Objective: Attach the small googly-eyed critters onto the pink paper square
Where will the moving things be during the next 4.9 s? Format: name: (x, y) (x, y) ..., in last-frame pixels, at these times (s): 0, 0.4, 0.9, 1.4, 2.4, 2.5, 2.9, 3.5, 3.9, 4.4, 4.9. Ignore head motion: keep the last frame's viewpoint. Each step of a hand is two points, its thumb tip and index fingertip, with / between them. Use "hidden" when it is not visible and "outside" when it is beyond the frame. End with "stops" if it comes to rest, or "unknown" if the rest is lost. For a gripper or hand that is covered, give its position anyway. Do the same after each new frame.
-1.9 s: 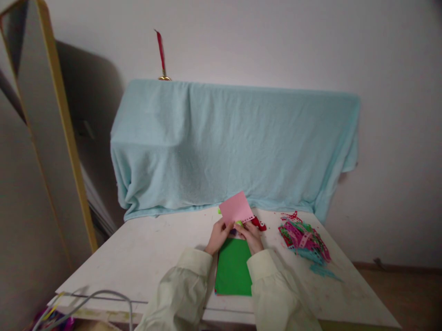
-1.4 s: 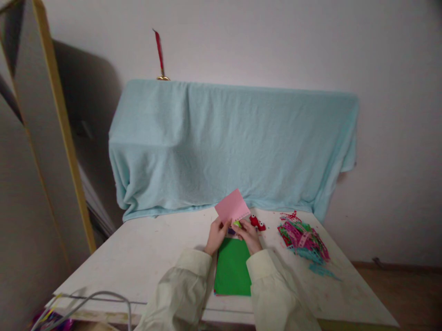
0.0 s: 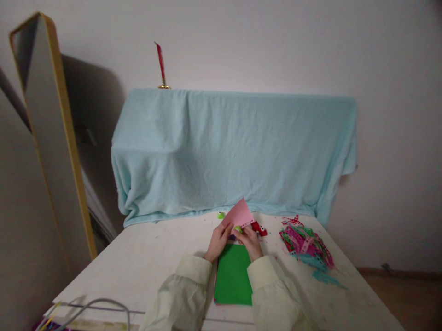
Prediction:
right hand: (236, 232)/(236, 229) (237, 231)/(236, 228) (237, 231)/(238, 229) (235, 232)/(235, 231) (240, 227)/(238, 228) (242, 225)/(241, 229) unknown

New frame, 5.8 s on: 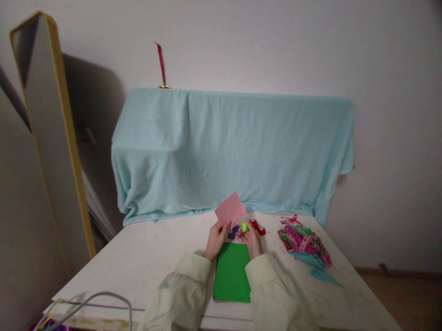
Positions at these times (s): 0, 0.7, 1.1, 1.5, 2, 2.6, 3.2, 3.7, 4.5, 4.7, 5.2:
pink paper square: (231, 210) (233, 207) (229, 209) (230, 210) (231, 211) (233, 212) (236, 214) (236, 214) (238, 216) (240, 218) (235, 213)
green googly-eyed critter: (244, 226) (238, 225) (238, 225) (237, 225) (238, 224) (236, 227) stops
right hand: (248, 221)/(243, 227) (237, 229)/(238, 223) (236, 230)/(237, 223) (236, 230)/(237, 223) (237, 228)/(237, 224) (235, 231)/(234, 228) stops

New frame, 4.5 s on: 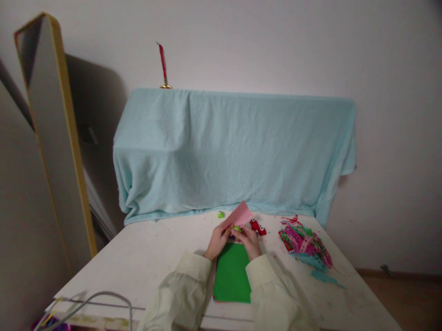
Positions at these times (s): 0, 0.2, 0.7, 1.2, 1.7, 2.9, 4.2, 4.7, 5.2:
pink paper square: (238, 216) (241, 218) (235, 213) (232, 211) (228, 208) (229, 209) (239, 216) (234, 210) (231, 208)
green googly-eyed critter: (237, 229) (238, 230) (237, 229) (236, 227) (242, 226) (247, 235) (251, 237) (252, 235) (244, 233)
left hand: (233, 227)/(236, 230) (234, 228)/(236, 235) (232, 226)/(232, 236) (230, 224)/(230, 233) (228, 223)/(227, 234) (229, 224)/(228, 234) (233, 226)/(235, 232) (230, 224)/(230, 233) (229, 222)/(231, 229)
right hand: (235, 231)/(234, 228) (236, 231)/(235, 229) (235, 231)/(233, 230) (235, 231)/(234, 229) (247, 222)/(240, 228) (248, 224)/(244, 225) (250, 223)/(249, 224) (250, 224)/(249, 221) (245, 224)/(241, 224)

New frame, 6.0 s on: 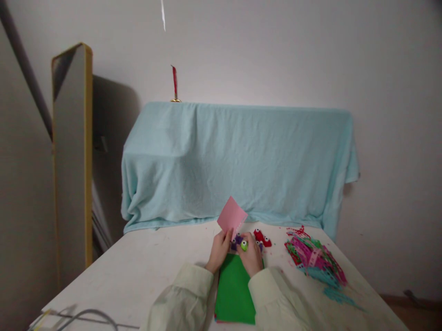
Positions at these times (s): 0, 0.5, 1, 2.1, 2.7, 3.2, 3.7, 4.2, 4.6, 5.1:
pink paper square: (232, 215) (231, 215) (231, 216) (240, 219) (238, 220) (217, 214) (218, 215) (219, 215) (220, 214) (228, 214)
red googly-eyed critter: (259, 235) (259, 235) (259, 235) (259, 235) (259, 235) (259, 235) (257, 233) (254, 223) (247, 227) (242, 235)
right hand: (240, 246)/(241, 237) (241, 247)/(240, 240) (242, 247)/(239, 239) (241, 237)/(242, 239) (243, 237)/(243, 238) (261, 225)/(260, 220) (256, 232)/(255, 225) (251, 224)/(254, 223) (252, 229)/(251, 226) (245, 229)/(242, 240)

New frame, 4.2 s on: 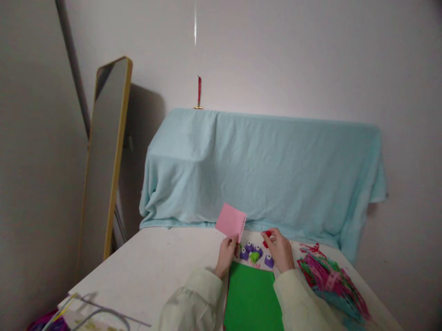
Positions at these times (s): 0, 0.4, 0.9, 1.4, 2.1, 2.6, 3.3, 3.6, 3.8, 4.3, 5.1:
pink paper square: (231, 222) (232, 221) (240, 221) (241, 222) (245, 222) (251, 225) (250, 225) (249, 224) (250, 225) (252, 227) (253, 228)
red googly-eyed critter: (267, 234) (259, 238) (254, 245) (253, 245) (251, 244) (247, 246) (247, 245) (248, 246) (247, 245) (247, 247) (251, 248)
left hand: (237, 235)/(240, 248) (239, 236)/(243, 248) (244, 239)/(244, 251) (245, 240)/(245, 253) (245, 240)/(245, 253) (243, 239)/(244, 250) (244, 240)/(244, 251) (244, 239)/(244, 253) (243, 239)/(245, 252) (245, 240)/(245, 252) (247, 242)/(247, 253)
right hand: (263, 235)/(266, 234) (265, 240)/(263, 236) (258, 239)/(253, 250) (256, 240)/(255, 248) (251, 245)/(249, 248) (245, 250)/(245, 248) (246, 249)/(245, 250) (247, 249)/(245, 249) (247, 249)/(245, 250) (246, 251)/(245, 251) (251, 247)/(247, 249)

